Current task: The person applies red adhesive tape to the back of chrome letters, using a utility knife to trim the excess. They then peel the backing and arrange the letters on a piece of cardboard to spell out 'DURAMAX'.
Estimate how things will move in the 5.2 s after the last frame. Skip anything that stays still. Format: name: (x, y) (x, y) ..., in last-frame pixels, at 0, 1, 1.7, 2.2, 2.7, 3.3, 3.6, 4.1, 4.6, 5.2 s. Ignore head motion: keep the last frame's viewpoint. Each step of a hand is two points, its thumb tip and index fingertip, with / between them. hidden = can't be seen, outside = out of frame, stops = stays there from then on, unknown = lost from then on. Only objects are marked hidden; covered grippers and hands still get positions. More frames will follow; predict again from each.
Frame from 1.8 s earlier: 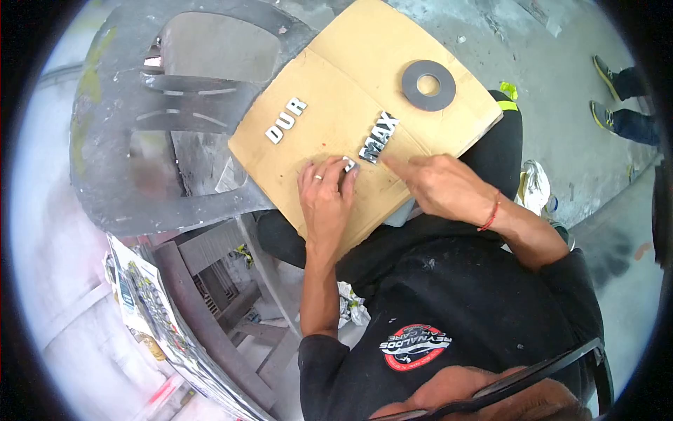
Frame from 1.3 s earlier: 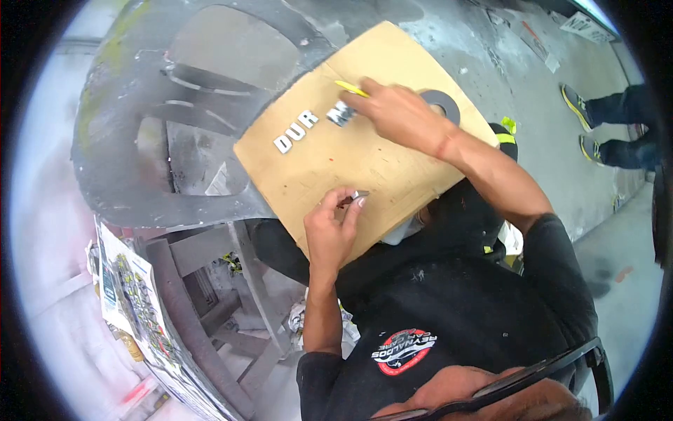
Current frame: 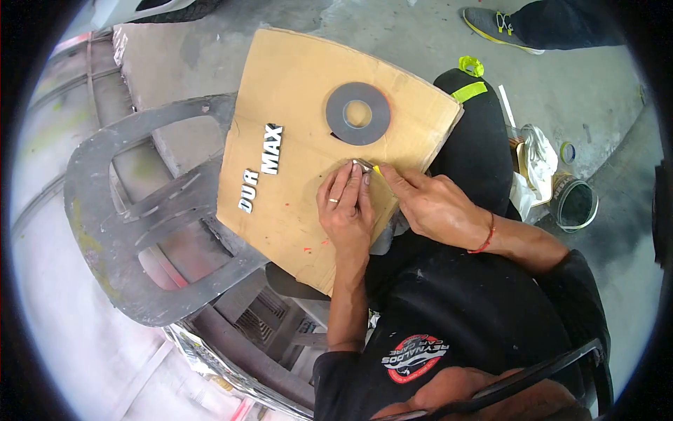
yellow utility knife: (380, 172) (393, 175) (374, 170) (370, 165) (393, 179) (378, 172) (379, 161) (384, 173) (366, 163) (381, 173)
right hand: (408, 204)/(388, 163) (425, 208)/(398, 168) (407, 202)/(380, 166) (405, 196)/(376, 159) (427, 212)/(397, 175) (412, 205)/(385, 169) (415, 200)/(388, 161) (416, 208)/(390, 170) (402, 197)/(375, 159) (414, 209)/(390, 171)

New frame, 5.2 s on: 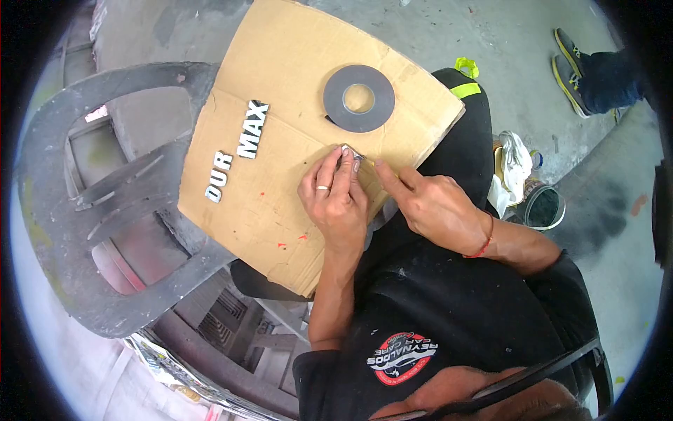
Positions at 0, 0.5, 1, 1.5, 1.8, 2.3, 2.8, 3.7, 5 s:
chrome letter A: (352, 155) (339, 166) (385, 198) (357, 190) (357, 194) (353, 191) (348, 177) (335, 151) (340, 145)
yellow utility knife: (375, 163) (441, 153) (392, 148) (414, 157) (383, 172) (388, 168) (382, 162) (367, 115) (354, 144)
roll of double-sided tape: (359, 98) (359, 98) (359, 98) (359, 98) (359, 98) (359, 98) (359, 98) (352, 88) (351, 86)
left hand: (350, 165)/(347, 150) (341, 171)/(329, 152) (377, 202)/(365, 177) (357, 200)/(343, 182) (359, 204)/(344, 187) (356, 200)/(344, 182) (335, 186)/(329, 180) (317, 159)/(307, 139) (344, 161)/(339, 145)
right hand: (407, 203)/(386, 162) (467, 169)/(455, 152) (375, 184)/(396, 181) (399, 183)/(395, 181) (374, 208)/(374, 204) (387, 194)/(388, 190) (367, 187)/(361, 174) (400, 112)/(376, 88) (386, 185)/(365, 140)

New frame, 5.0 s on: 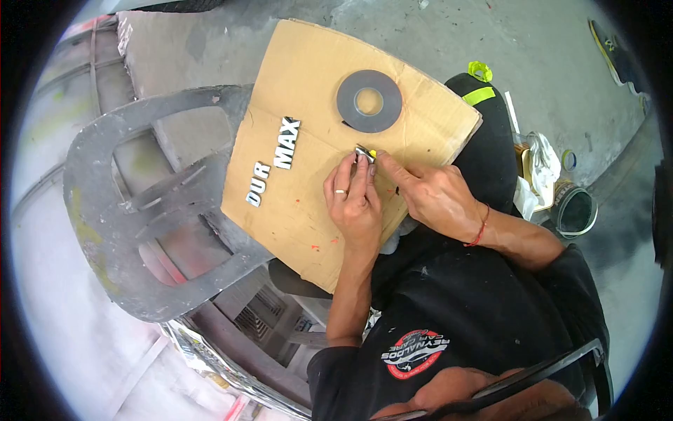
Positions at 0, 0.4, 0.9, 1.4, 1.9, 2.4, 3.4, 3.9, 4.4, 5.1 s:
chrome letter A: (364, 156) (364, 155) (364, 154) (364, 154) (365, 155) (363, 154) (364, 154) (362, 154) (363, 156) (403, 167)
yellow utility knife: (374, 155) (374, 156) (400, 169) (373, 154) (400, 173) (373, 154) (408, 179) (369, 154) (402, 178) (458, 153)
left hand: (368, 170)/(362, 156) (366, 169)/(361, 154) (368, 167)/(362, 155) (367, 168)/(362, 155) (366, 170)/(362, 156) (367, 168)/(363, 154) (366, 169)/(362, 153) (366, 170)/(362, 155) (366, 169)/(362, 155) (408, 179)/(403, 167)
right hand: (407, 192)/(384, 151) (406, 192)/(382, 153) (432, 205)/(405, 168) (405, 190)/(380, 153) (420, 201)/(391, 166) (406, 186)/(378, 152) (428, 208)/(399, 171) (403, 188)/(376, 154) (418, 207)/(390, 171) (481, 166)/(471, 132)

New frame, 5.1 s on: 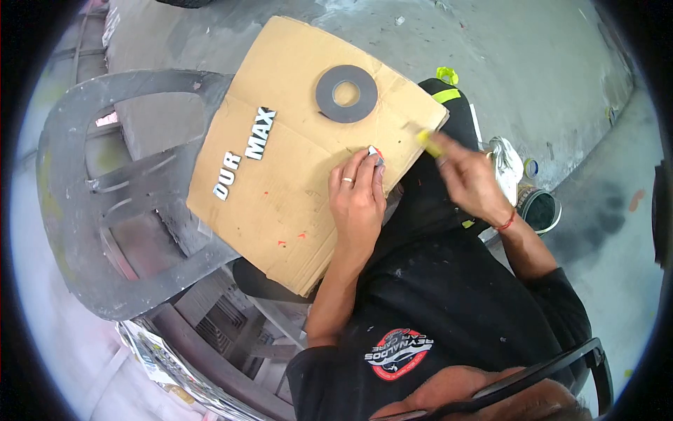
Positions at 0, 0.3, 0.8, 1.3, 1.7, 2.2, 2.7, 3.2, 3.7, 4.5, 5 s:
yellow utility knife: (428, 143) (417, 156) (394, 159) (419, 148) (394, 153) (390, 155) (385, 157) (407, 166) (386, 158) (402, 173) (394, 154)
left hand: (379, 169)/(374, 156) (378, 171)/(375, 157) (359, 164)/(353, 153) (377, 202)/(380, 197) (370, 170)/(368, 155) stops
right hand: (449, 156)/(440, 123) (436, 174)/(428, 141) (417, 187)/(399, 152) (436, 179)/(424, 143) (417, 184)/(403, 149) (414, 189)/(399, 154) (412, 196)/(395, 159) (429, 208)/(416, 168) (413, 198)/(397, 159) (419, 207)/(402, 170) (420, 195)/(405, 155)

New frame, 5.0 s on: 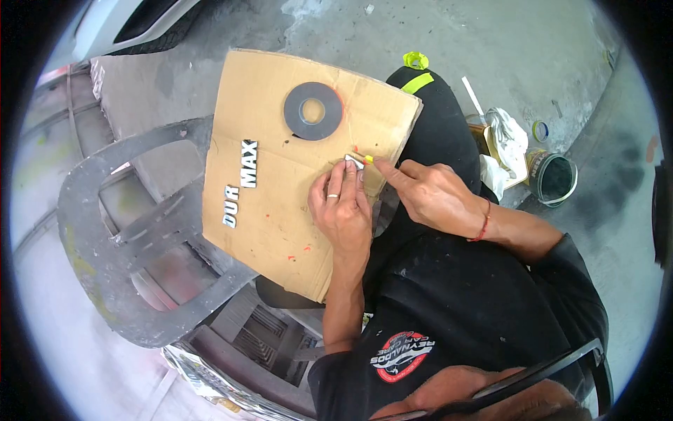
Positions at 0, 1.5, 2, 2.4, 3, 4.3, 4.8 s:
chrome letter A: (354, 162) (329, 199) (326, 199) (335, 210) (344, 197) (337, 162) (335, 163)
yellow utility knife: (371, 159) (340, 174) (358, 159) (352, 189) (354, 147) (374, 154) (372, 173)
left hand: (358, 176)/(350, 163) (316, 215)/(322, 189) (305, 211)/(318, 192) (320, 212)/(324, 209) (346, 212)/(334, 193) (321, 172)/(313, 161) (329, 183)/(318, 164)
right hand: (407, 193)/(382, 158) (330, 205)/(341, 191) (341, 192)/(342, 186) (341, 218)/(337, 210) (347, 183)/(350, 189) (393, 168)/(377, 148) (398, 185)/(371, 163)

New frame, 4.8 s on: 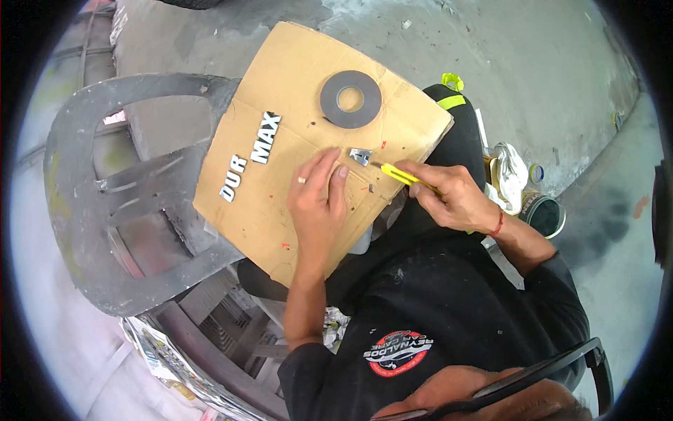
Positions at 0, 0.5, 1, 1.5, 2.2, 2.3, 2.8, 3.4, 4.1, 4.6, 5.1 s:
yellow utility knife: (397, 174) (404, 173) (387, 165) (383, 166) (385, 167) (385, 168) (384, 168) (386, 174) (396, 171) (391, 168) (397, 168)
left hand: (351, 174)/(346, 152) (331, 199)/(326, 187) (354, 167)/(357, 149) stops
right hand: (419, 190)/(399, 163) (425, 194)/(406, 172) (415, 195)/(398, 166) (410, 193)/(395, 167) (408, 193)/(395, 168) (408, 193)/(395, 168) (408, 197)/(392, 168) (410, 204)/(385, 168) (420, 189)/(388, 169) (414, 189)/(381, 165) (422, 193)/(387, 164)

